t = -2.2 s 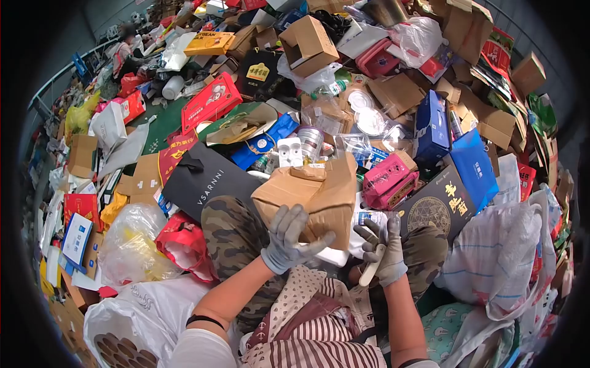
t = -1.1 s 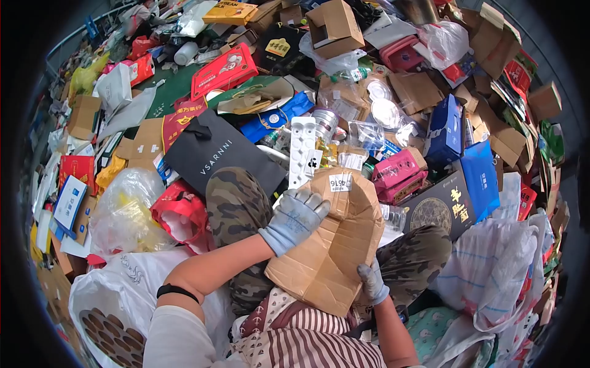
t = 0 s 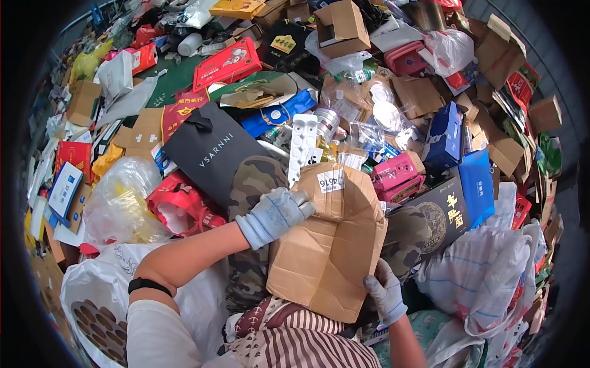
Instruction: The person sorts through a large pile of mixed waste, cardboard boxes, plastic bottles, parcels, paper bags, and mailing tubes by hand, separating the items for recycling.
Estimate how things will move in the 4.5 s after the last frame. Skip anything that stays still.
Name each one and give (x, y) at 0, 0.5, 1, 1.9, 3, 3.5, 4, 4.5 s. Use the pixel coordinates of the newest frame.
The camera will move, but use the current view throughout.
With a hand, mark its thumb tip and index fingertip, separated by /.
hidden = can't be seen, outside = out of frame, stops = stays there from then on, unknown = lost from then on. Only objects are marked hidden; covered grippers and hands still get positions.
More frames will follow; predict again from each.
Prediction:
brown cardboard box with white label: (329, 239) (335, 246) (327, 236) (333, 245) (339, 246) (343, 249) (345, 256) (345, 254)
small knife with pale handle: hidden hidden (368, 212) (379, 220) hidden hidden hidden hidden
left hand: (300, 210)/(307, 207) (312, 213)/(319, 210) (305, 210)/(309, 206) (316, 216)/(318, 212) (327, 217)/(330, 215) (326, 218)/(331, 215) (342, 241)/(351, 232) (352, 235)/(355, 233)
right hand: (364, 280)/(377, 252) (389, 225)/(389, 217) (364, 214)/(382, 210) (386, 228)/(393, 219) (369, 227)/(370, 223) (383, 236)/(386, 233) (374, 235)/(376, 229) (378, 233)/(384, 227)

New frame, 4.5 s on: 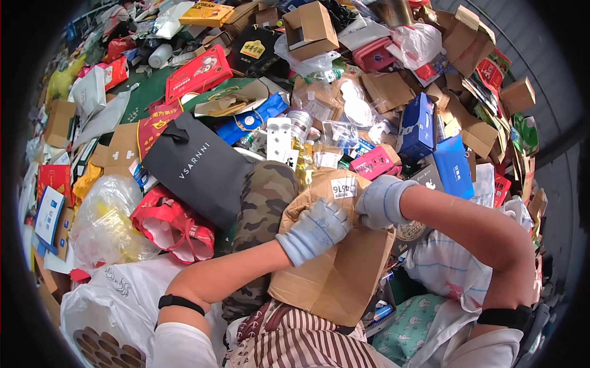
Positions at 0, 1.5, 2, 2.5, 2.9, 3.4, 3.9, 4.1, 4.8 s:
brown cardboard box with white label: (335, 247) (338, 247) (334, 245) (335, 245) (334, 243) (326, 245) (330, 245) (319, 241) (311, 245)
small knife with pale handle: hidden hidden hidden (369, 227) (366, 224) (344, 226) (362, 227) (343, 204) (326, 223)
left hand: (339, 228)/(341, 225) (338, 230)/(343, 226) (331, 224)/(332, 222) (342, 232)/(344, 227) (338, 229)/(337, 227) (315, 234)/(325, 229) (326, 229)/(329, 226) (318, 214)/(315, 211) (304, 212)/(301, 212)
right hand: (364, 223)/(369, 217) (379, 224)/(376, 216) (371, 225)/(372, 219) (371, 247)/(381, 229) (369, 246)/(377, 222) (350, 246)/(356, 227) (365, 239)/(370, 226) (343, 214)/(350, 202) (326, 227)/(333, 228)

